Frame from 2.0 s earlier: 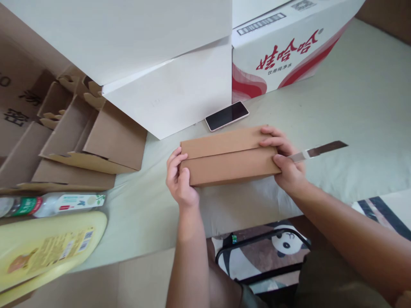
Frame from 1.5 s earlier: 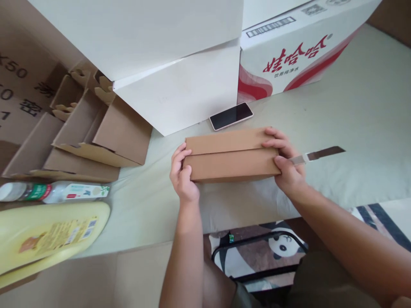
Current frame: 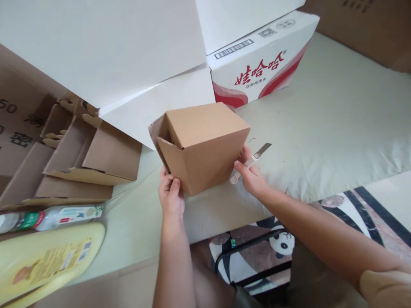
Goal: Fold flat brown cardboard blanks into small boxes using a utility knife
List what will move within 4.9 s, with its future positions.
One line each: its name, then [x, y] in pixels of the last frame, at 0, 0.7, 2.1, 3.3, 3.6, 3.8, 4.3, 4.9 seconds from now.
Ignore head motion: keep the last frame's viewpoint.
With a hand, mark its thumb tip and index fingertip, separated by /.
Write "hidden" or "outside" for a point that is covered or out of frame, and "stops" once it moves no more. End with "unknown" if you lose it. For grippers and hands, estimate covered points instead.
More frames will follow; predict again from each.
small brown cardboard box: [200, 147] [178, 152] [193, 158] [193, 150] [191, 151] [190, 151] [190, 152] [194, 154]
white utility knife: [252, 161] [230, 162] [262, 171] stops
left hand: [173, 179]/[175, 181] [152, 178]/[160, 171] [164, 172]/[170, 171] [164, 174]/[170, 169] stops
right hand: [235, 160]/[231, 138] [228, 161]/[227, 173] [231, 170]/[223, 165] [231, 169]/[224, 152] [229, 170]/[224, 153] [228, 169]/[223, 155] [230, 167]/[223, 158] [230, 168]/[224, 158]

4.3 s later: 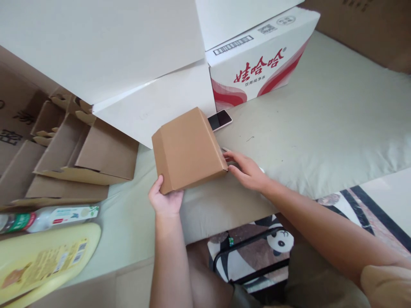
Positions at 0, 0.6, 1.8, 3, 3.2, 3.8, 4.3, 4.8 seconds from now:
small brown cardboard box: [188, 151] [192, 153] [182, 155] [192, 156] [194, 155] [195, 153] [198, 153] [194, 150]
white utility knife: [261, 170] [261, 170] [261, 170] [247, 157] [246, 156] [247, 156] [249, 156] [263, 161]
left hand: [162, 175]/[165, 168] [163, 175]/[166, 168] [153, 176]/[157, 171] [158, 176]/[163, 170] [162, 174]/[167, 167] [165, 173]/[169, 166] [177, 172]/[175, 170] [171, 169]/[171, 166]
right hand: [229, 167]/[221, 157] [228, 167]/[223, 158] [232, 163]/[226, 157] [248, 156]/[242, 165] [245, 161]/[243, 168] [245, 160]/[239, 165] [247, 161]/[246, 170] [260, 163]/[258, 172]

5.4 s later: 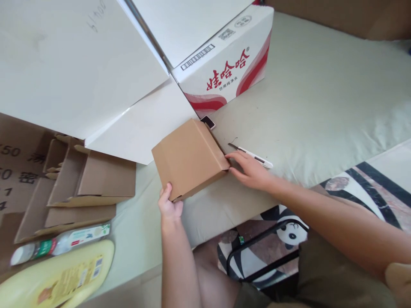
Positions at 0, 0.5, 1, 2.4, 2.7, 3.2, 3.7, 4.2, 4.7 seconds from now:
small brown cardboard box: [189, 159] [196, 158] [195, 155] [197, 163] stops
right hand: [231, 169]/[223, 159] [231, 175]/[219, 164] [230, 170]/[235, 168] [237, 149]/[240, 162] stops

